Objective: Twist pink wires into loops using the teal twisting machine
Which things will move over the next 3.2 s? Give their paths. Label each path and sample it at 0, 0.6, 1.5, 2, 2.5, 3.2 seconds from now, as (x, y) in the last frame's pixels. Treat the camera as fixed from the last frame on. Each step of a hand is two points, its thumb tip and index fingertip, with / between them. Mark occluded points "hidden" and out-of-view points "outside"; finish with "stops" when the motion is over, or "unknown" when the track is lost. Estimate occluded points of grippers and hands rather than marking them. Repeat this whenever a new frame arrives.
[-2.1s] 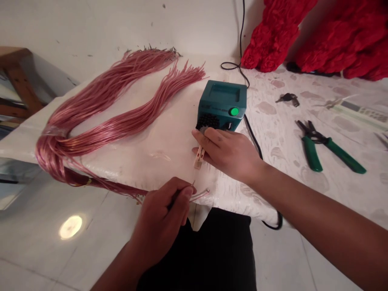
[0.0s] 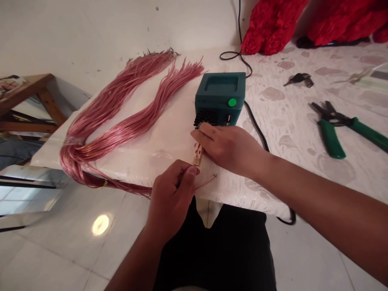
single pink wire: (199, 187) (200, 185) (200, 183) (200, 182) (198, 181) (176, 254)
left hand: (191, 169)/(197, 178) (192, 169)/(198, 177) (191, 171)/(197, 178) (190, 170)/(196, 176) (188, 178)/(194, 184) (175, 244)/(183, 261)
right hand: (203, 139)/(194, 134) (205, 139)/(192, 131) (205, 138)/(199, 137) (226, 130)/(206, 112) (260, 96)/(249, 96) (186, 272)/(169, 253)

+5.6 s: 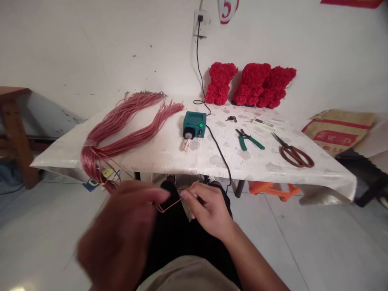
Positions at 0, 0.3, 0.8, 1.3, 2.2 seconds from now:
single pink wire: (171, 205) (195, 192) (196, 204) (198, 208) (200, 209)
right hand: (186, 193)/(192, 209) (189, 197)/(198, 212) (202, 205)/(194, 199) (205, 209)/(207, 218) (204, 208)/(206, 216)

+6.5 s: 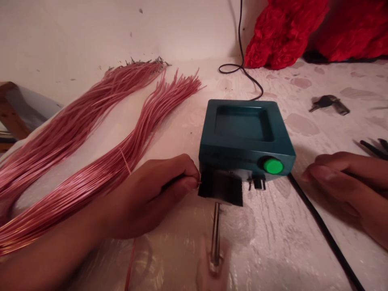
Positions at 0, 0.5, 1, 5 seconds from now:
single pink wire: (132, 255) (133, 256) (134, 256) outside
left hand: (191, 183)/(191, 194) (193, 183)/(191, 194) (192, 182)/(191, 196) outside

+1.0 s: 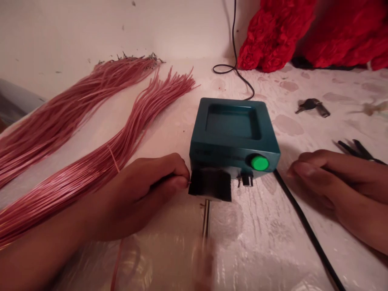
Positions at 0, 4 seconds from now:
single pink wire: (118, 257) outside
left hand: (182, 180)/(181, 194) outside

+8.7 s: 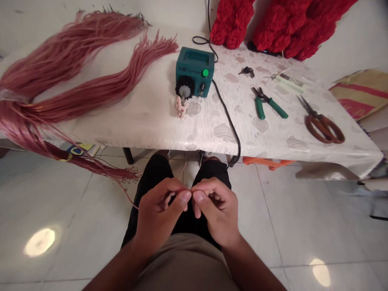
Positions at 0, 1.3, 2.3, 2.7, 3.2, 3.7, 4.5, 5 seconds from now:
single pink wire: (191, 191) (192, 195) (187, 196) (187, 197) (184, 199) (185, 205) (187, 201) (186, 196)
left hand: (185, 191)/(186, 202) (184, 195)/(196, 194) (183, 197)/(184, 199) (184, 198)/(184, 201) (181, 200)/(178, 204) (187, 205)/(175, 218) (180, 198)/(178, 209) (182, 199)/(178, 210)
right hand: (194, 192)/(192, 195) (191, 194)/(193, 203) (188, 198)/(191, 205) (189, 197)/(191, 205) (189, 197)/(190, 204) (186, 207)/(184, 218) (193, 200)/(192, 208) (187, 195)/(196, 205)

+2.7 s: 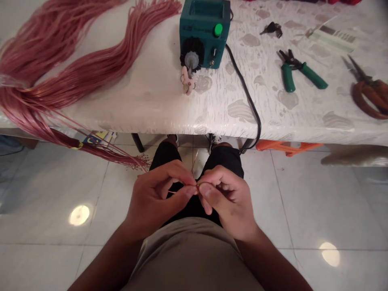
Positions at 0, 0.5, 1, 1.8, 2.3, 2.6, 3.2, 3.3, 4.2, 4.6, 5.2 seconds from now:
single pink wire: (198, 185) (195, 187) (195, 193) (198, 189) (196, 183) (192, 185) (180, 130) (181, 130) (183, 98) stops
left hand: (195, 186)/(195, 189) (191, 188)/(188, 192) (198, 194)/(185, 207) (190, 186)/(188, 196) (192, 186)/(188, 198) (182, 181)/(182, 193) (177, 127)/(178, 143) (177, 128)/(178, 143) (178, 101)/(183, 110) stops
right hand: (200, 185)/(202, 194) (200, 185)/(201, 192) (197, 195)/(196, 207) (205, 188)/(204, 197) (197, 183)/(208, 193) (201, 172)/(212, 183) (204, 74)/(181, 63) (195, 71)/(179, 72) (192, 71)/(185, 74) (192, 71)/(183, 69) (214, 53)/(204, 61)

